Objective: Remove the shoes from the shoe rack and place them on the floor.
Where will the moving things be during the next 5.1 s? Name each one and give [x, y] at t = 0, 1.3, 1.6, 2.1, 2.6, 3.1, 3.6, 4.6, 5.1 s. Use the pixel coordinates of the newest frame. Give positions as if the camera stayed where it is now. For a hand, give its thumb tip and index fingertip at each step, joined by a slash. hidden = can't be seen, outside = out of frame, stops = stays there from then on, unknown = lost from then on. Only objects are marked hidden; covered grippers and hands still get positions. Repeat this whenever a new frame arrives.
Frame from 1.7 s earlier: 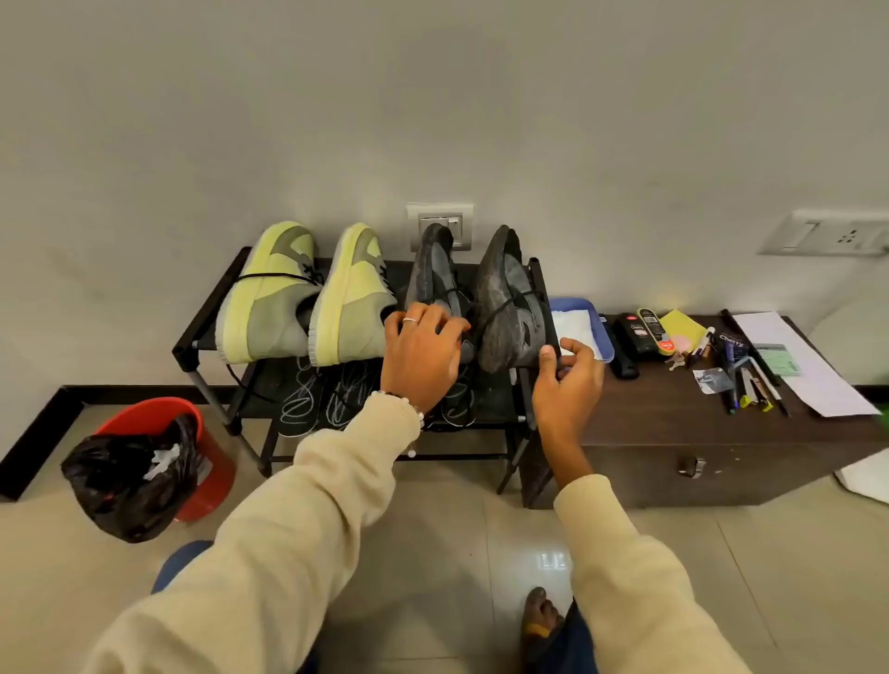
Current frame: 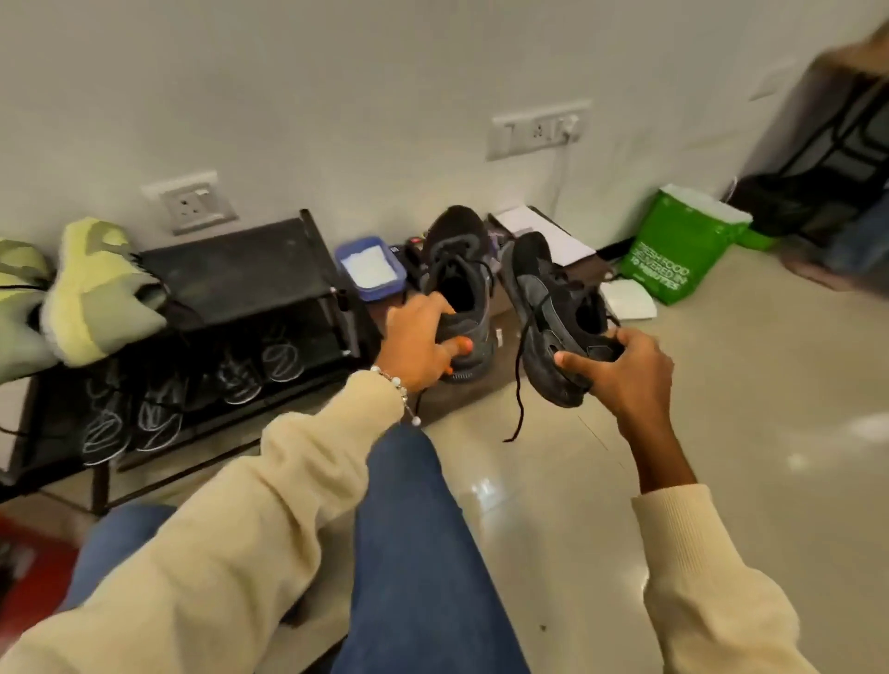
black and grey sneaker: [458, 285] [519, 476] [499, 476] stops
black and grey sneaker: [558, 317] [558, 496] [569, 462] hidden hidden hidden hidden hidden hidden
yellow and grey sneaker: [17, 308] [17, 308] [17, 308] [17, 308] outside outside outside outside outside
yellow and grey sneaker: [97, 292] [97, 292] [97, 292] [97, 292] [97, 292] [108, 289] outside outside outside
left hand: [472, 345]/[455, 327] [513, 510]/[506, 509] [513, 409]/[512, 407] [225, 280]/[225, 268] [15, 345]/[18, 302] [36, 379]/[29, 377] outside outside outside
right hand: [552, 352]/[586, 342] [556, 543]/[558, 551] [533, 431]/[532, 436] [324, 270]/[331, 268] [117, 316]/[158, 308] [94, 312]/[122, 310] outside/[4, 338] outside outside

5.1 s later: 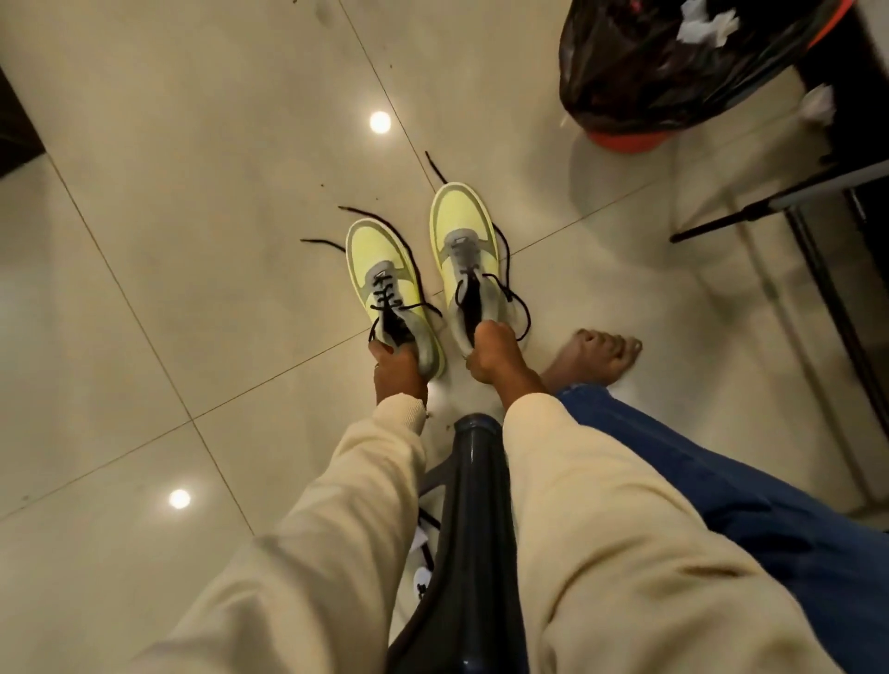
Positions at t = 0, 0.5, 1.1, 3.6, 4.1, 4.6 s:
yellow and grey sneaker: [469, 264] [463, 237] stops
black insole with white scribbles: hidden outside outside outside [804, 560] [725, 521]
black insole with white scribbles: outside outside outside outside [804, 662] [734, 584]
left hand: [415, 360]/[401, 348] [551, 259]/[557, 249] outside outside unknown
right hand: [473, 350]/[482, 337] [653, 234]/[681, 257] outside outside [698, 673]/outside [654, 609]/[656, 599]

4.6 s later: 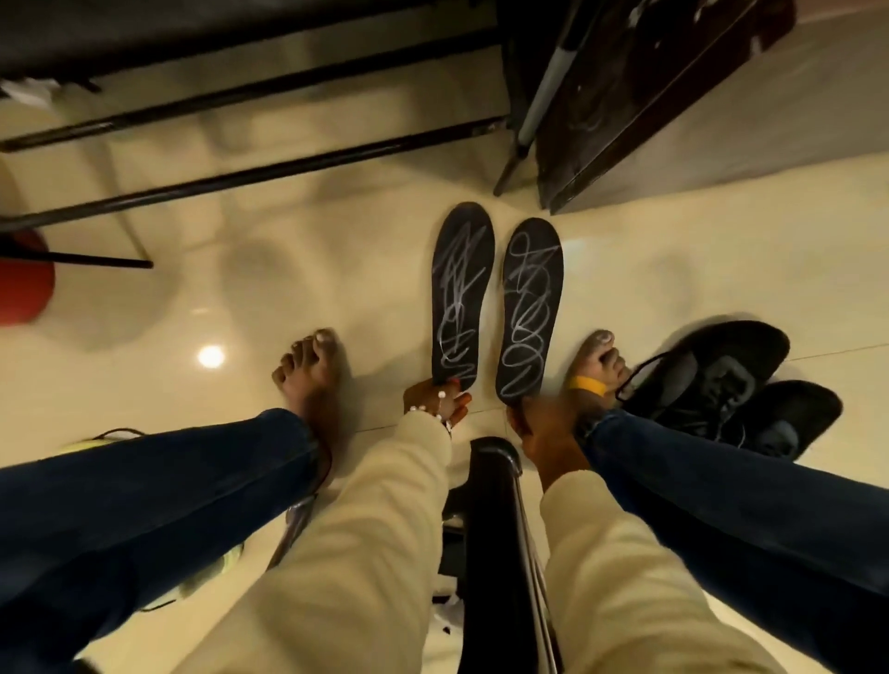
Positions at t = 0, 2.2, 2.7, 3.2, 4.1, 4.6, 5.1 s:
black insole with white scribbles: hidden hidden hidden outside outside [50, 417] hidden
black insole with white scribbles: hidden hidden hidden outside [210, 336] [113, 379] hidden

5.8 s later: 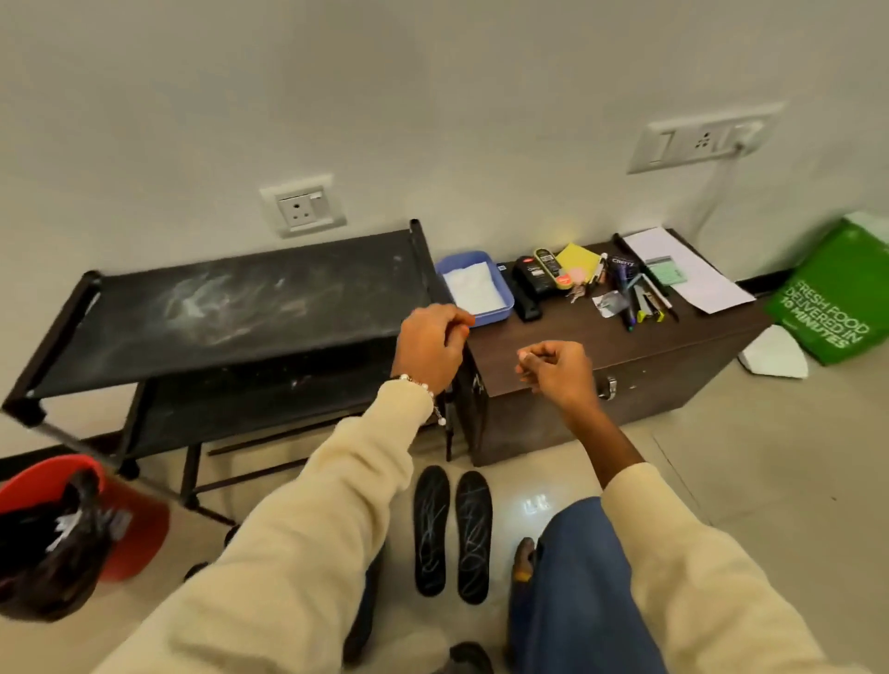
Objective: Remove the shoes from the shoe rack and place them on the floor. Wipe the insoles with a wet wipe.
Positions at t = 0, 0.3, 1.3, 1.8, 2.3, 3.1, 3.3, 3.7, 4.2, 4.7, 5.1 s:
white wet wipe: hidden hidden hidden hidden hidden hidden hidden [491, 248] [532, 350] [481, 464] [502, 480]
left hand: [459, 329]/[468, 324] [463, 262]/[460, 257] [455, 286]/[440, 288] [455, 280]/[443, 286] [457, 276]/[449, 280] [495, 284]/[489, 282] [489, 320]/[479, 313] [487, 326]/[473, 302] [506, 342]/[510, 337] [452, 446]/[441, 384] [420, 461]/[424, 451]
right hand: [524, 355]/[517, 360] [510, 293]/[510, 290] [483, 306]/[479, 300] [476, 294]/[482, 290] [476, 293]/[480, 292] [487, 282]/[489, 277] [484, 282]/[487, 285] [502, 244]/[503, 244] [544, 342]/[536, 324] [466, 462]/[470, 440] [492, 481]/[487, 459]

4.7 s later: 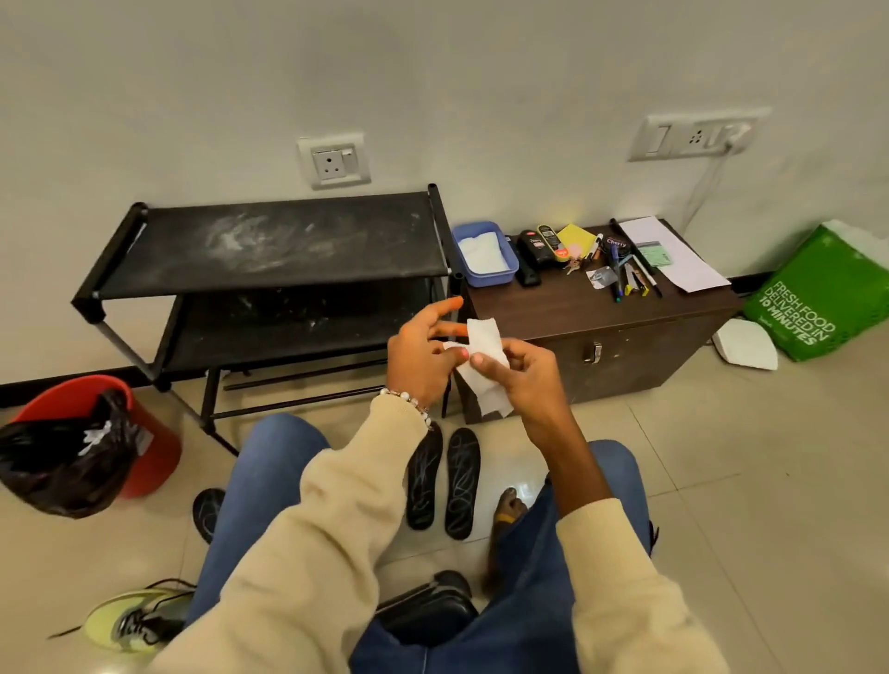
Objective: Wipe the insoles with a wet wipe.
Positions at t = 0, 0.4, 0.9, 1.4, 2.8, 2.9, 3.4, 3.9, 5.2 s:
black insole with white scribbles: [461, 482] [461, 482] [461, 482] [460, 469] [519, 324] [524, 318] [529, 311] stops
white wet wipe: [485, 364] [497, 400] [484, 473] [472, 495] [538, 357] [539, 347] [550, 333] [495, 328] [490, 341]
left hand: [462, 350]/[456, 299] [428, 380]/[432, 372] [438, 479]/[438, 476] [447, 487]/[450, 484] [492, 339]/[493, 315] [499, 332]/[498, 307] [509, 357]/[488, 314] [504, 353]/[486, 329] [506, 351]/[483, 323]
right hand: [473, 359]/[476, 345] [488, 400]/[485, 383] [473, 465]/[485, 478] [469, 489]/[473, 487] [533, 334]/[535, 340] [537, 331]/[538, 333] [546, 313]/[554, 314] [496, 328]/[488, 323] [505, 350]/[493, 347]

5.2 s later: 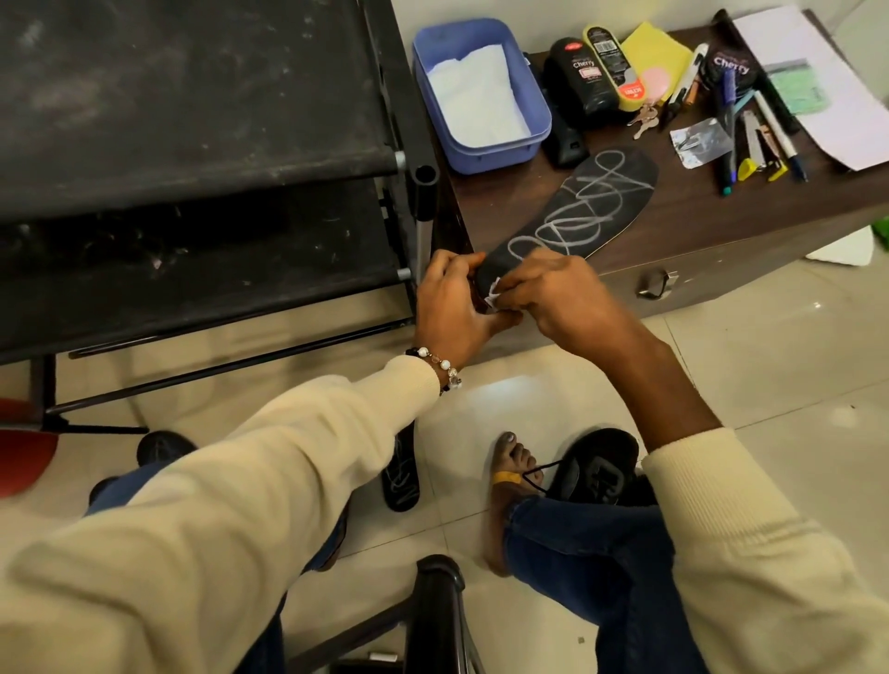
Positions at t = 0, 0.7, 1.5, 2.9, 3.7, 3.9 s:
white wet wipe: [493, 293] [516, 301] [521, 283] [495, 255] [568, 272] [577, 243]
right hand: [522, 312]/[500, 306] [545, 309]/[522, 303] [538, 280]/[520, 270] [484, 249]/[501, 221] [559, 230]/[556, 228] [587, 200]/[583, 206]

